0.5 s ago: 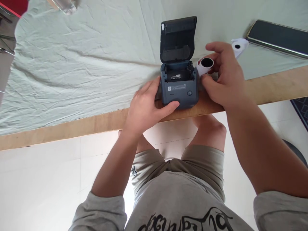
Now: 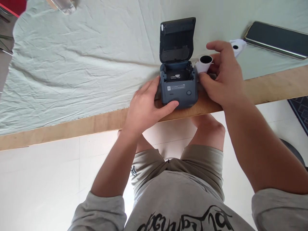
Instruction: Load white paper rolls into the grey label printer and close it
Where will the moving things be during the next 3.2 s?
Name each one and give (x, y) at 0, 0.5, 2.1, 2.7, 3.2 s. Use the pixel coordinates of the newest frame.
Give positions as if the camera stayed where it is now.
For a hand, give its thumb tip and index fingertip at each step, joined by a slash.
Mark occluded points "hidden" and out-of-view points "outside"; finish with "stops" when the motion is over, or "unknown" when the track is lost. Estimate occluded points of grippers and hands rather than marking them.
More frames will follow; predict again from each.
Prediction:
short white paper roll: (204, 64) (203, 65) (179, 79) hidden hidden
left hand: (176, 102)/(165, 78) (174, 102)/(164, 78) (175, 102)/(174, 86) (177, 101)/(171, 74) (176, 101)/(171, 76)
right hand: (200, 77)/(200, 49) (192, 78)/(196, 52) (197, 56)/(203, 22) (180, 68)/(176, 61) (180, 69)/(175, 56)

